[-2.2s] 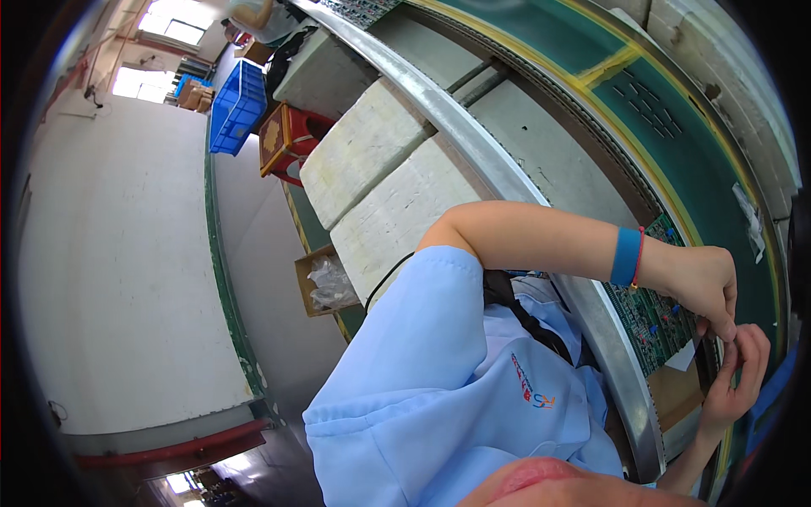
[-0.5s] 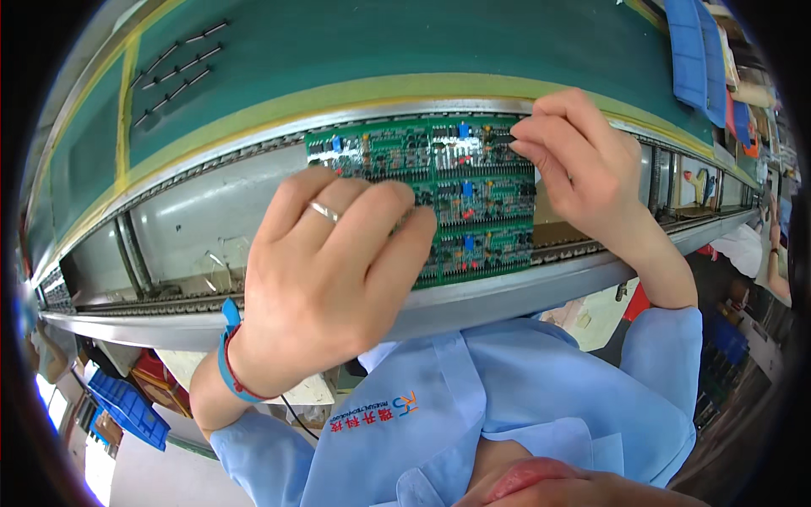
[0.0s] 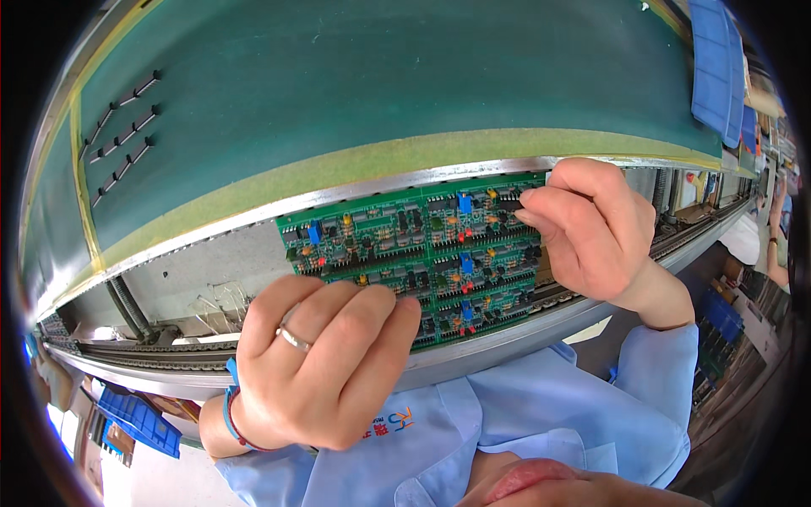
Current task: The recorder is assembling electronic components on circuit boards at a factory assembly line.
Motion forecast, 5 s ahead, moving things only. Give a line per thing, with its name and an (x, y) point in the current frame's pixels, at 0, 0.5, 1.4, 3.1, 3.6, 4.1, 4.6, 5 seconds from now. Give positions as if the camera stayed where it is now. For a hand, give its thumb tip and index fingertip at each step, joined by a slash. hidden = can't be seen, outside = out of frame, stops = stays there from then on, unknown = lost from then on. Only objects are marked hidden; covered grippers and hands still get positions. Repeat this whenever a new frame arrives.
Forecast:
black IC chip: hidden hidden hidden hidden (313, 137) (308, 143) (303, 149) (299, 154)
left hand: (385, 333)/(401, 306) (375, 313)/(383, 290) (381, 322)/(384, 295) (157, 126)/(153, 126) (271, 160)/(264, 157) (250, 207)/(270, 167) (257, 214)/(271, 166) (262, 175)/(270, 166)
right hand: (522, 206)/(534, 189) (531, 208)/(541, 185) (533, 214)/(533, 192) (681, 451)/(681, 451) (337, 123)/(315, 106) (363, 160)/(325, 149) (422, 183)/(314, 153) (352, 156)/(319, 136)

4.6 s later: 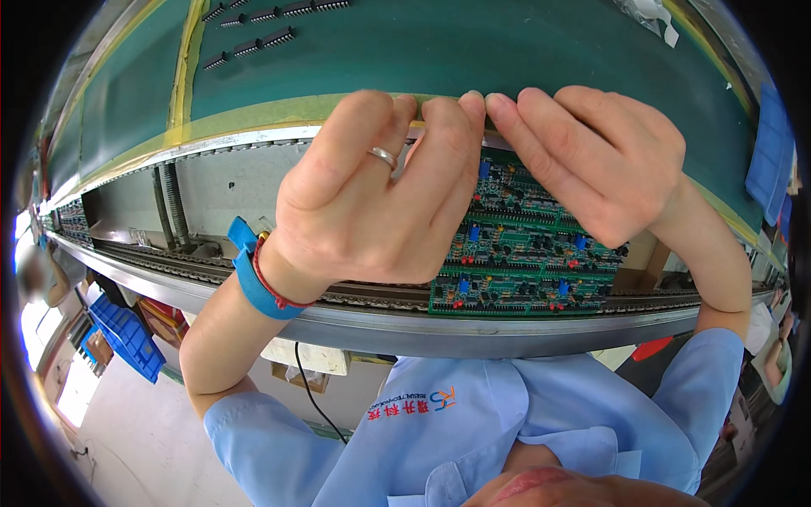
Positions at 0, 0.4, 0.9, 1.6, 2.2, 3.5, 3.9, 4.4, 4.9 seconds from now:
black IC chip: (496, 98) (490, 100) (497, 94) (506, 97) (506, 103) (531, 177) (534, 171) (532, 189) (532, 189)
black IC chip: (332, 3) (332, 3) hidden hidden hidden hidden hidden (332, 5) (477, 99)
left hand: (423, 133)/(463, 96) (443, 102)/(467, 95) (486, 93)/(465, 98) (481, 97)/(467, 95) (460, 104)/(485, 84) (386, 187)/(400, 138) (414, 176)/(431, 139) (271, 63)/(272, 47) (421, 80)/(434, 57)
right hand: (563, 165)/(505, 103) (522, 120)/(515, 92) (500, 80)/(521, 82) (501, 86)/(523, 93) (527, 118)/(542, 104) (564, 190)/(558, 174) (569, 194)/(564, 176) outside (487, 100)/(507, 106)

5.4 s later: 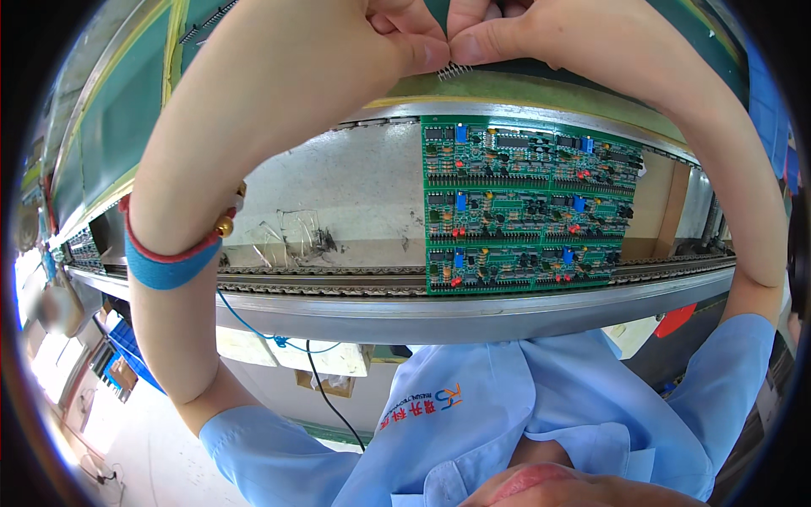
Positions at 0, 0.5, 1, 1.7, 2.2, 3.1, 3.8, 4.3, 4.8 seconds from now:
black IC chip: (454, 68) (460, 67) (476, 69) hidden hidden (533, 208) (515, 209) (528, 208) (528, 208)
left hand: (457, 56)/(440, 57) (442, 63)/(429, 65) (440, 67)/(439, 40) (421, 72)/(456, 53) (427, 66)/(460, 54) (388, 85)/(398, 54) (262, 146)/(258, 129) (202, 110)/(199, 96) (215, 41)/(209, 35)
right hand: (452, 53)/(475, 57) (477, 56)/(503, 62) (512, 78)/(513, 54) (539, 71)/(532, 53) (534, 82)/(533, 54) (555, 216)/(551, 198) (549, 209)/(548, 199) (558, 143)/(516, 109) outside

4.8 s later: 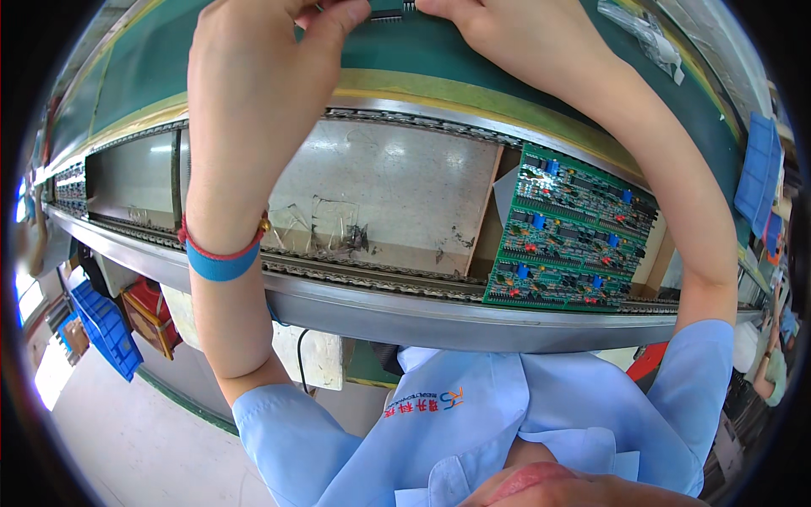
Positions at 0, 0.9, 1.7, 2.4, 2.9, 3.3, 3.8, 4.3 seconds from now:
black IC chip: (387, 14) (564, 101) (577, 107) hidden hidden (621, 134) (620, 247) (621, 246)
left hand: (346, 4)/outside (549, 79)/(524, 80) (538, 92)/(554, 76) (515, 113)/(550, 106) (514, 103)/(551, 104) (553, 98)/(592, 75) (534, 147)/(576, 121) (532, 152)/(578, 130)
right hand: outside (574, 93)/(580, 102) (596, 125)/(610, 115) (604, 140)/(607, 127) (602, 134)/(617, 125) (651, 156)/(659, 151) (630, 256)/(640, 249) (631, 253)/(639, 244)

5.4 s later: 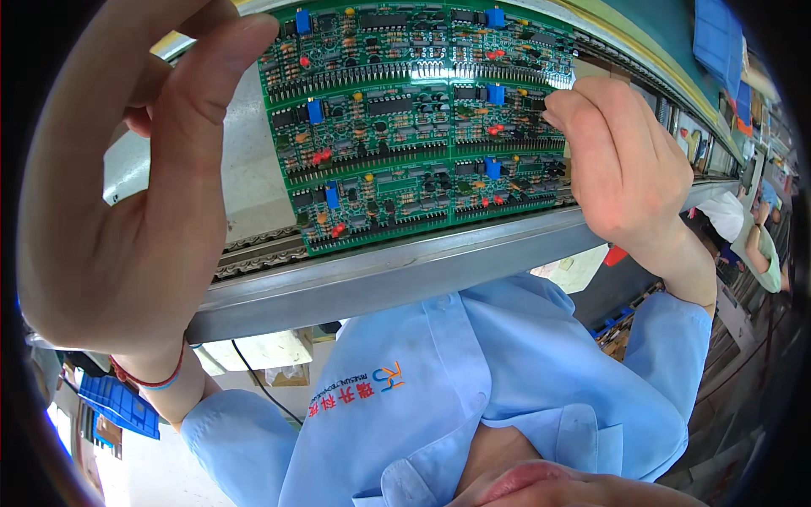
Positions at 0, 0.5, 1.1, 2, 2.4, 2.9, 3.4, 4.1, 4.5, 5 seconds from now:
left hand: (204, 69)/outside (309, 7)/outside (230, 5)/outside unknown
right hand: (555, 111)/(561, 93) (563, 105)/(565, 93) (578, 117)/(570, 96) outside outside outside outside outside outside outside

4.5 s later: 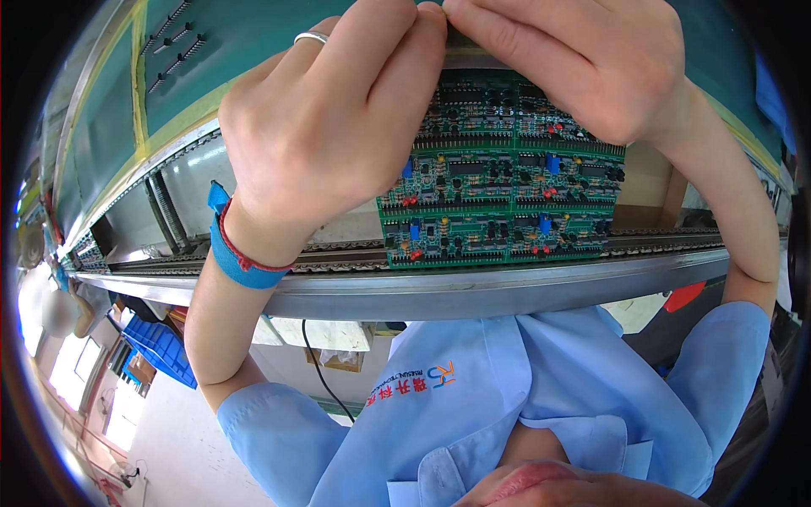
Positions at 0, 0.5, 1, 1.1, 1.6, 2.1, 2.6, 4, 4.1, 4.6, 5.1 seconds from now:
black IC chip: hidden (446, 2) (447, 74) (466, 94) (515, 188) (666, 264) (671, 288) (630, 319) (629, 322) (592, 295) (526, 258)
left hand: (363, 48)/(416, 20) (361, 41)/(379, 8) (382, 80)/(408, 58) (388, 103)/(411, 82) (450, 206)/(469, 181) (553, 227)/(661, 229) (586, 260)/(652, 292) (552, 299)/(605, 328) (552, 304)/(607, 331) (496, 290)/(564, 279) (332, 215)/(319, 209)
right hand: (477, 25)/(472, 3) outside (453, 67)/(489, 83) (462, 81)/(492, 100) (579, 255)/(481, 149) (733, 293)/(614, 240) (721, 302)/(608, 272) (644, 345)/(571, 302) (645, 349)/(571, 301) (591, 324)/(578, 260) (537, 261)/(540, 245)

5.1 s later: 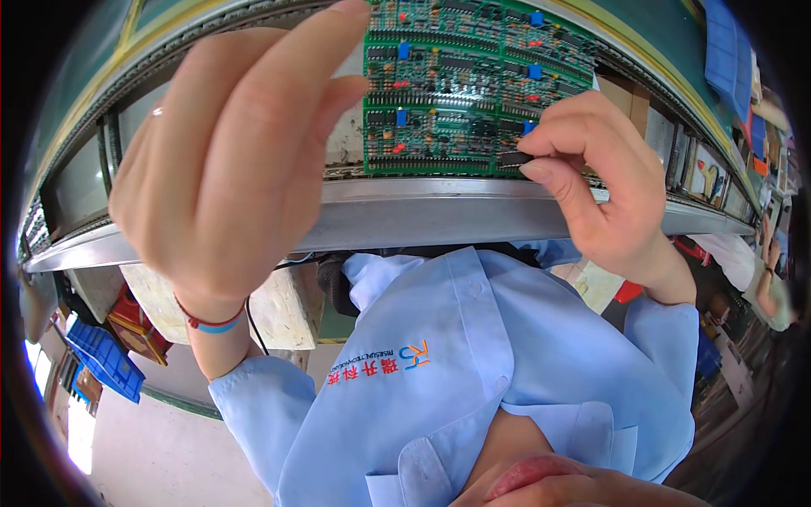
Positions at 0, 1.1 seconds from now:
black IC chip: (513, 160) (491, 135)
left hand: (320, 76)/(327, 31) (317, 188)/(304, 151)
right hand: (524, 164)/(529, 141) (509, 146)/(495, 121)

